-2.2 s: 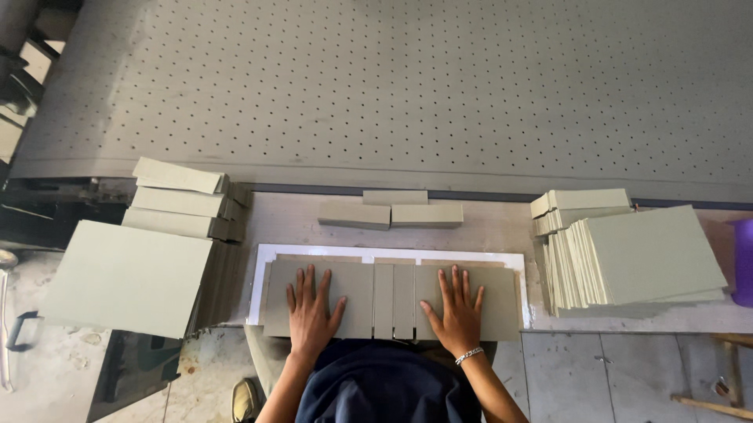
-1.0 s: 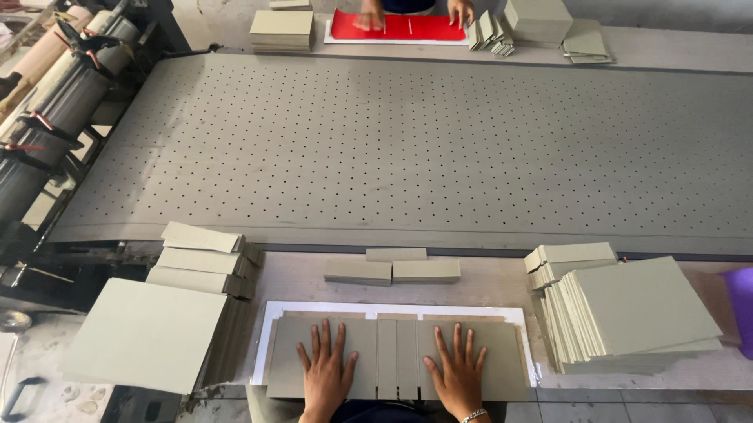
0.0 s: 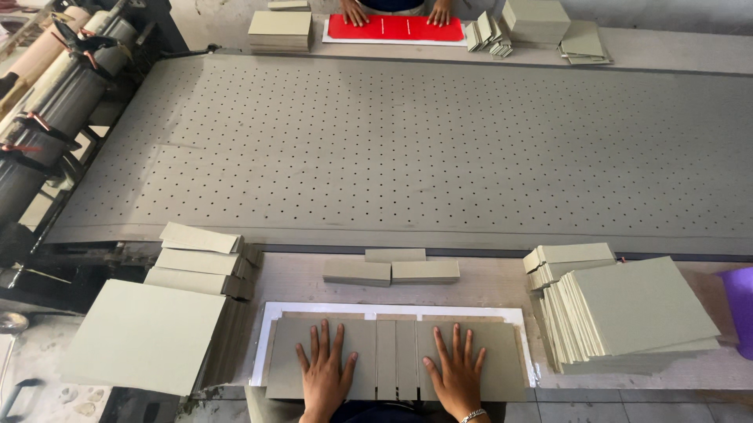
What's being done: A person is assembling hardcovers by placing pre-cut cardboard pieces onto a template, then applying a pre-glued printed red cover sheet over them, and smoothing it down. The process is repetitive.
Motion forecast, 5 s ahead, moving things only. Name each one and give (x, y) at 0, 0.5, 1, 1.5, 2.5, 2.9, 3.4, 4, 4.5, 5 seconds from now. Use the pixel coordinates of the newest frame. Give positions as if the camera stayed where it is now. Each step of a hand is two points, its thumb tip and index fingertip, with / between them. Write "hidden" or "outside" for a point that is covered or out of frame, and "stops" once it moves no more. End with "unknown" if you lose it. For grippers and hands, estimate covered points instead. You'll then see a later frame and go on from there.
left hand: (355, 355)/(340, 325) (355, 355)/(340, 324) (378, 353)/(362, 324) (385, 354)/(377, 329) (386, 357)/(380, 331) (386, 355)/(374, 323) (366, 356)/(354, 332) (364, 358)/(353, 333) (365, 358)/(369, 328) (387, 356)/(383, 333)
right hand: (426, 360)/(437, 329) (426, 360)/(438, 328) (411, 360)/(419, 327) (414, 361)/(423, 329) (404, 362)/(410, 331) (413, 356)/(424, 325) (415, 359)/(424, 334) (403, 361)/(408, 334) stops

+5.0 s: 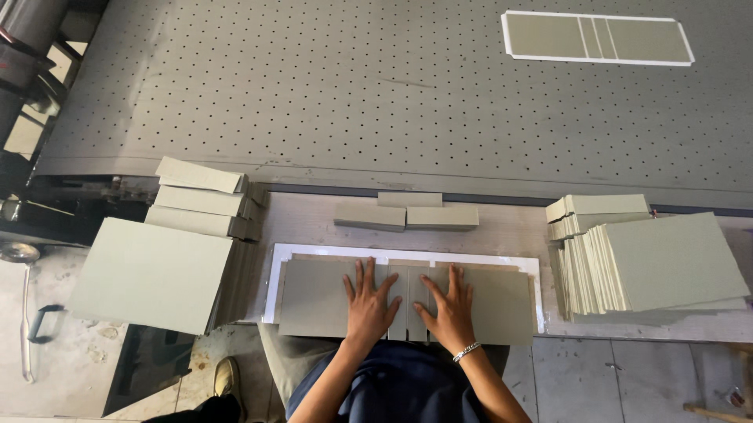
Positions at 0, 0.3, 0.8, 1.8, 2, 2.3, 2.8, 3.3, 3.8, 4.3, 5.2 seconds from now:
left hand: (399, 297)/(396, 276) (400, 298)/(397, 277) (392, 300)/(386, 276) (398, 304)/(394, 280) (398, 305)/(394, 280) (398, 305)/(393, 280) (386, 303)/(381, 283) (335, 285)/(308, 258) (336, 284)/(318, 255) stops
right hand: (416, 305)/(422, 277) (415, 305)/(422, 276) (420, 304)/(426, 288) (415, 309)/(420, 281) (414, 308)/(420, 280) (415, 306)/(422, 276) (420, 301)/(428, 276) (466, 300)/(486, 274) (453, 298)/(464, 267) (430, 299)/(446, 267) (419, 270)/(432, 242)

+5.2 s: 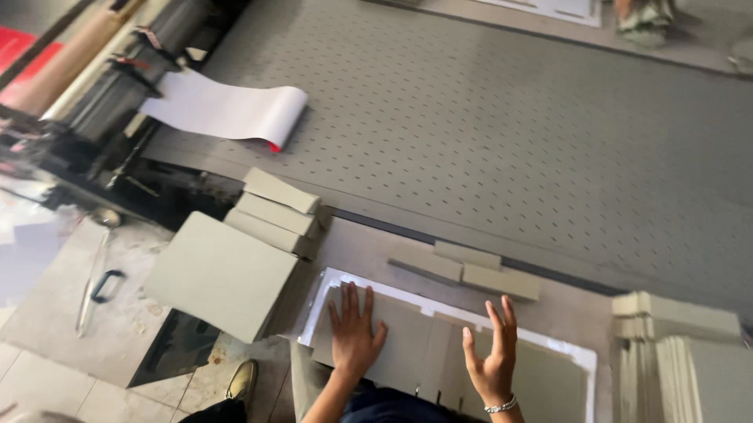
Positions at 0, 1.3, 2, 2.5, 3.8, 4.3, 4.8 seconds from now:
red cover sheet with white back: (224, 110) (257, 107) (302, 122) (291, 141) (577, 334) (492, 377) (507, 374)
left hand: (381, 324)/(368, 287) (387, 324)/(368, 281) (386, 322)/(369, 282) (378, 306)/(356, 277) (330, 253)/(347, 243) (288, 298)/(311, 286) (299, 294)/(322, 282)
right hand: (468, 331)/(489, 305) (328, 159)/(344, 147) (424, 158)/(407, 142) (436, 183)/(449, 188) (670, 330)/(669, 329) (571, 385)/(577, 372) (577, 383)/(584, 367)

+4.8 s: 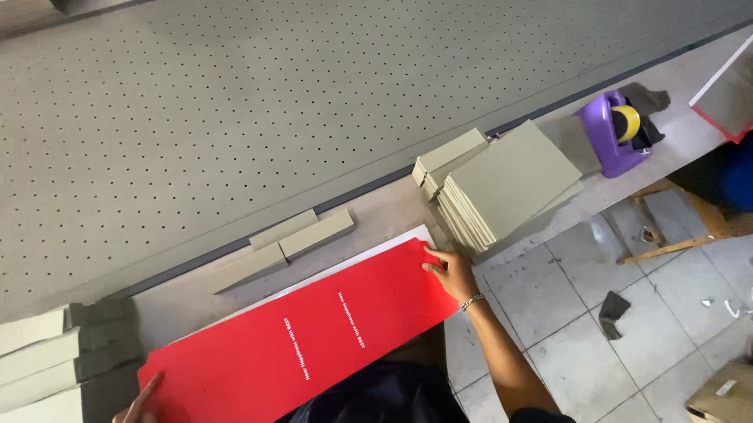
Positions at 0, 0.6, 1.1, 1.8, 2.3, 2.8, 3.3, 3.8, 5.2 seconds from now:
red cover sheet with white back: (312, 336) (317, 336) (333, 329) (337, 325) (331, 326) (319, 327) (323, 323) (322, 322) (302, 297)
left hand: (143, 402)/(159, 371) (160, 404)/(163, 375) (188, 392)/(184, 364) (190, 388)/(187, 356) (198, 386)/(184, 358) (200, 379)/(185, 358) (362, 308)/(342, 281) (240, 339)/(212, 322) (159, 381)/(161, 374)
right hand: (421, 264)/(424, 246) (422, 264)/(424, 246) (428, 266)/(429, 248) (432, 262)/(433, 244) (425, 264)/(428, 245) (355, 288)/(356, 257) (381, 270)/(388, 235) (289, 352)/(279, 320) (442, 242)/(436, 239)

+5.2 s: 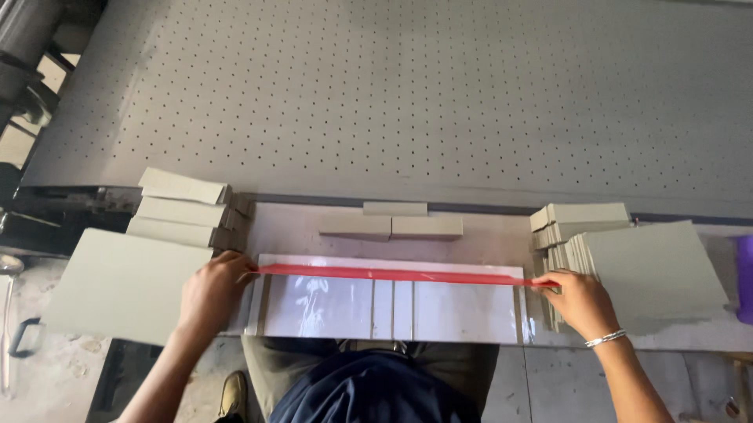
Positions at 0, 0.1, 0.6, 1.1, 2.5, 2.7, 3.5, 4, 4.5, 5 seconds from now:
red cover sheet with white back: (394, 275) (395, 263) (398, 158) (533, 134) stops
large grey cardboard panel: hidden (316, 260) (316, 150) (498, 138) stops
large grey cardboard panel: hidden (476, 267) (482, 159) (594, 129) stops
narrow cardboard spine strip: hidden (387, 262) (390, 154) (567, 136) stops
narrow cardboard spine strip: hidden (407, 264) (413, 154) (583, 136) stops
large grey cardboard panel: (653, 270) (653, 270) (653, 270) (653, 270) (627, 273) (594, 296) (465, 339) (462, 312) (465, 312) (475, 311)
large grey cardboard panel: hidden hidden hidden hidden hidden (644, 280) (625, 283) stops
left hand: (255, 280)/(258, 276) (250, 263)/(245, 253) (263, 116)/(248, 122) (352, 208)/(342, 188) unknown
right hand: (542, 293)/(537, 287) (538, 274)/(542, 271) (534, 140)/(555, 133) (395, 168)/(392, 145) (587, 315)/(617, 279) (618, 317)/(600, 296) (449, 365)/(441, 347) (457, 339)/(434, 314) (434, 349)/(430, 314) (437, 352)/(436, 317)

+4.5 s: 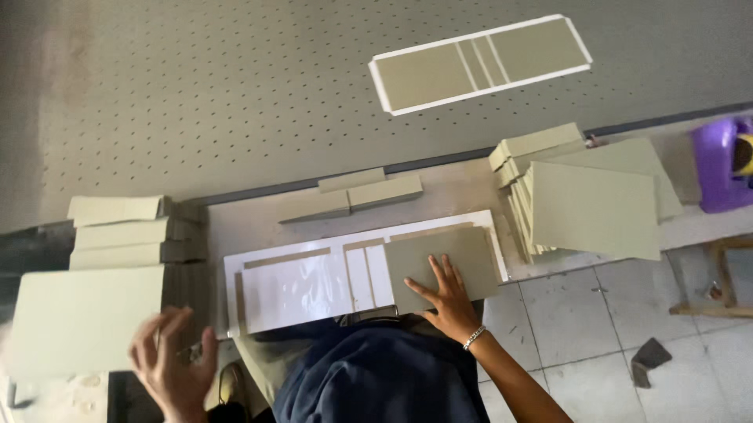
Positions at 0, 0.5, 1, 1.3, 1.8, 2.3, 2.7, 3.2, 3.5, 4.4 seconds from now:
large grey cardboard panel: (85, 321) (94, 321) (202, 323) (279, 310) (294, 292) stops
narrow cardboard spine strip: (314, 204) (314, 204) (314, 204) (314, 204) (314, 204) (314, 204) (320, 201) (318, 217) (351, 280) (355, 282)
narrow cardboard spine strip: (385, 189) (385, 189) (385, 189) (385, 189) (385, 189) (385, 189) (379, 187) (384, 211) (385, 274) (374, 279)
left hand: (206, 325)/(187, 312) (134, 379)/(127, 318) (240, 348)/(254, 330) (321, 334)/(331, 315) (341, 336)/(339, 303) (331, 255)/(329, 246) (296, 218)/(300, 199) (322, 261)/(308, 231) (374, 310)/(355, 277) (366, 297)/(357, 263)
right hand: (418, 311)/(405, 280) (421, 314)/(412, 282) (423, 324)/(419, 268) (415, 322)/(413, 269) (409, 307)/(413, 263) (402, 245)/(401, 232) (395, 200)/(389, 179) (391, 237)/(393, 208) (383, 295)/(388, 273) (376, 283)/(374, 251)

